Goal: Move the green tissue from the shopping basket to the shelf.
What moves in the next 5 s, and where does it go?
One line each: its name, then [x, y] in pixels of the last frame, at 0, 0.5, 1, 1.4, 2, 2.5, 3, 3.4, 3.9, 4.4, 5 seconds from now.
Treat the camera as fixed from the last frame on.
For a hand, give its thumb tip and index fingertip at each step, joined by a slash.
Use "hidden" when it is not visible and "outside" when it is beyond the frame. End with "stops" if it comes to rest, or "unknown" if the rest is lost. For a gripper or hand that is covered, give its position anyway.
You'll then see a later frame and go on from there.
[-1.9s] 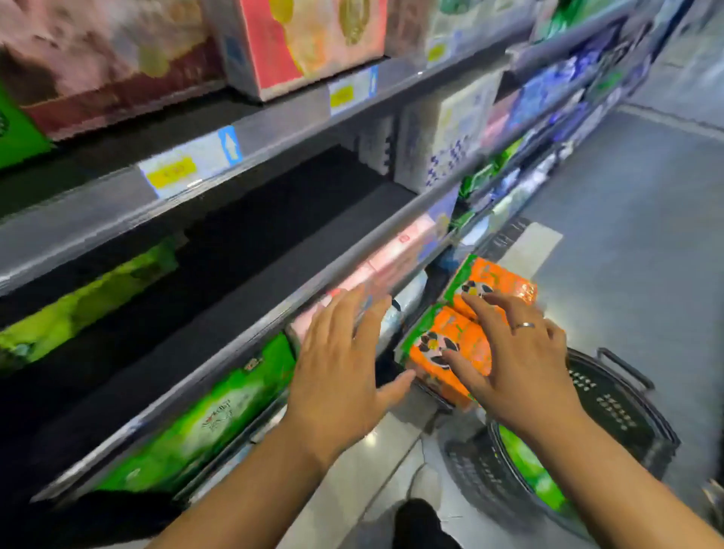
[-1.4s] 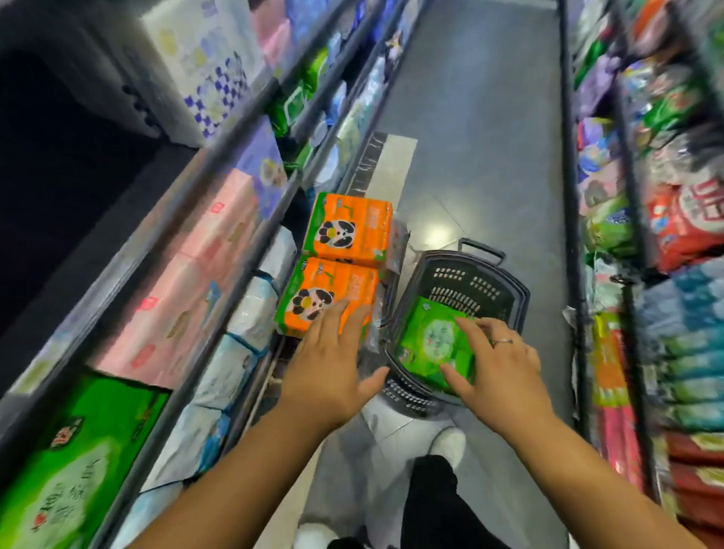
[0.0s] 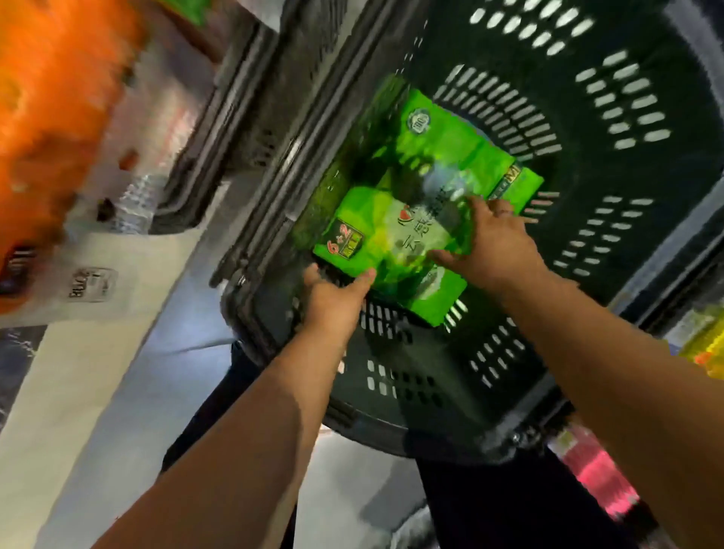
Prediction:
green tissue pack: [428, 209] [404, 203] [405, 208] [413, 225] [502, 390] hidden hidden hidden hidden hidden hidden
left hand: [371, 265]/[313, 265] [371, 241]/[314, 242] [379, 235]/[355, 252] [361, 257]/[335, 275] [302, 384]/[248, 358] unknown
right hand: [432, 245]/[473, 186] [448, 184]/[477, 113] [433, 193]/[465, 124] [452, 199]/[499, 124] outside unknown

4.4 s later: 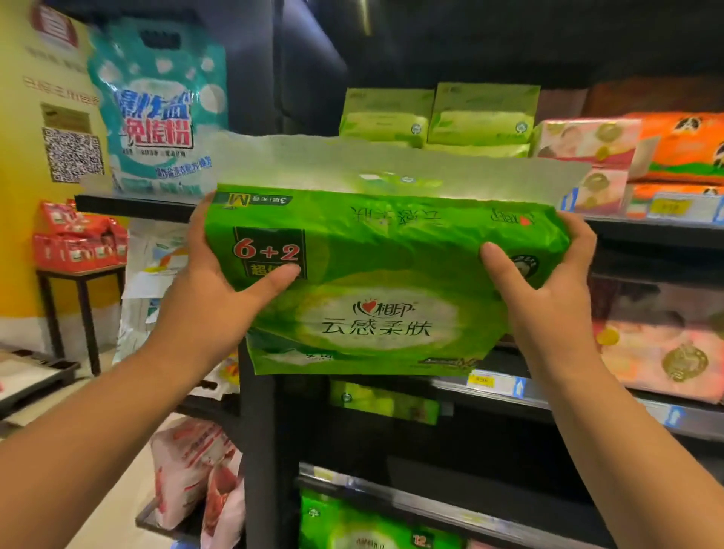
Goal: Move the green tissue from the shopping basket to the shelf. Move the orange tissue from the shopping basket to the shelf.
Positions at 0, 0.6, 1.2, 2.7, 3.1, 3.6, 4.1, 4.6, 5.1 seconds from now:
green tissue pack: [382, 277] [360, 270] [369, 302] [388, 295] [382, 289] [378, 305] stops
left hand: [302, 269]/[218, 182] [346, 269]/[293, 200] [337, 275]/[302, 229] [358, 321]/[344, 265] [372, 317]/[369, 274] [455, 412]/[468, 375] outside outside outside
right hand: [491, 247]/[556, 203] [464, 277]/[523, 235] [433, 284]/[479, 252] [400, 326]/[435, 282] [408, 326]/[436, 282] [493, 418]/[522, 393] outside outside outside

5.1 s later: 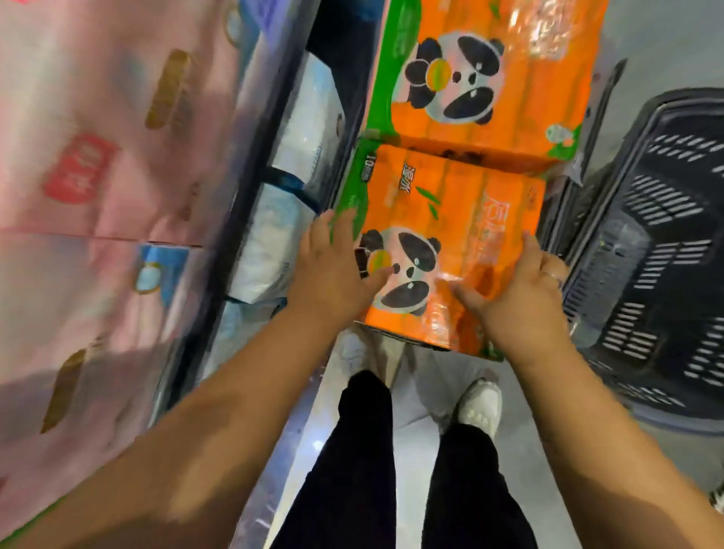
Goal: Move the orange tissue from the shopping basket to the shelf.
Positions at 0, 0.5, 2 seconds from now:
left hand: [387, 264]/[347, 207] [388, 248]/[340, 209] unknown
right hand: [453, 284]/[528, 231] [448, 267]/[516, 243] unknown

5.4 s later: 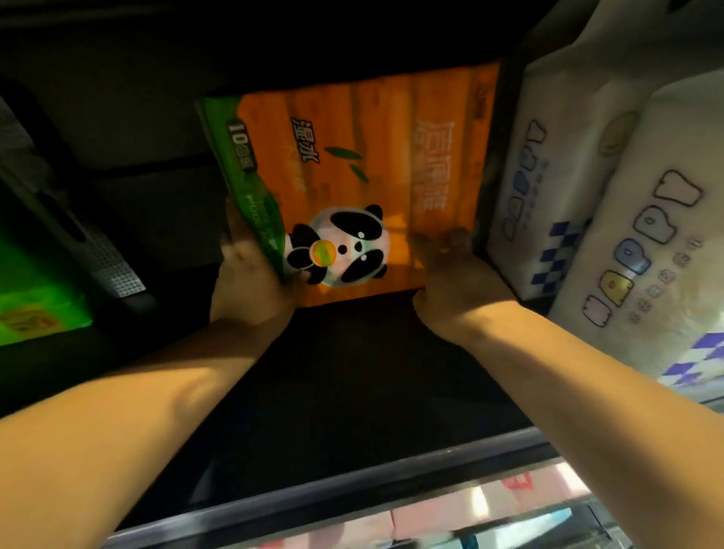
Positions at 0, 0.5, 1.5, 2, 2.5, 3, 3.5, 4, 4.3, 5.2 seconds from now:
orange panda tissue pack: hidden [372, 172] [370, 236] [370, 236] [370, 236] [370, 236] [370, 236] [370, 236] [370, 236] hidden
orange panda tissue pack: outside outside outside outside outside outside outside hidden hidden [398, 313]

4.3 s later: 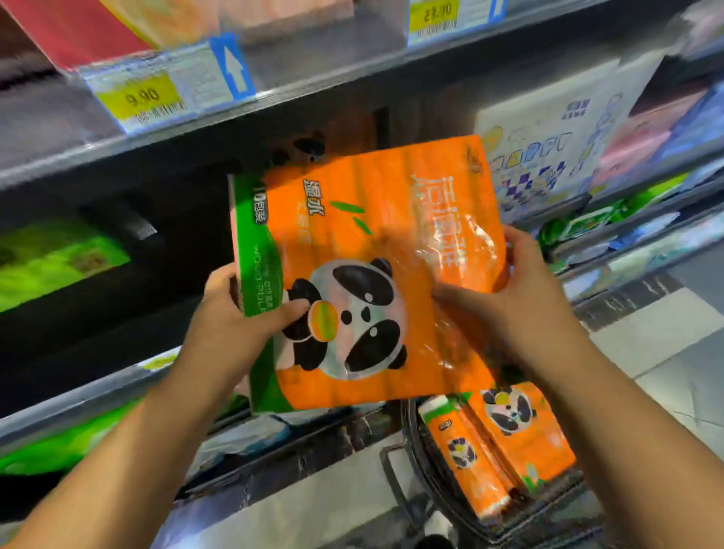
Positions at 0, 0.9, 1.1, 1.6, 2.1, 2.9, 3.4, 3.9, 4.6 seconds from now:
orange panda tissue pack: [368, 277] [314, 199] [311, 189] [315, 170] [325, 174] [310, 138] [314, 147] [323, 164] [323, 164]
left hand: [303, 295]/[259, 263] [280, 214]/[251, 212] [284, 215]/[240, 208] [307, 230]/[222, 178] [314, 243]/[239, 183] unknown
right hand: [431, 287]/[476, 220] [364, 199]/[394, 159] [363, 194]/[394, 157] [364, 191]/[391, 170] [365, 245]/[389, 186] [361, 210]/[366, 214] [347, 212]/[369, 219] [404, 281]/[407, 252] [515, 437]/[530, 413]

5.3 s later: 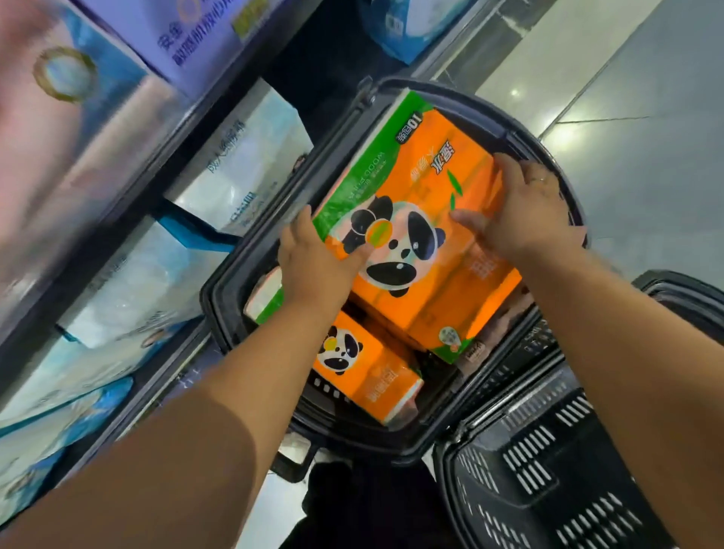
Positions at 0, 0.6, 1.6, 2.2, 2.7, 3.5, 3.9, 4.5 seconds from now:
orange panda tissue pack: [421, 232] [419, 262] hidden hidden hidden hidden hidden hidden
left hand: [369, 241]/[302, 201] [367, 265]/[310, 230] [304, 364]/[225, 276] unknown
right hand: [454, 205]/[502, 145] [438, 242]/[515, 204] [412, 298]/[549, 206] unknown

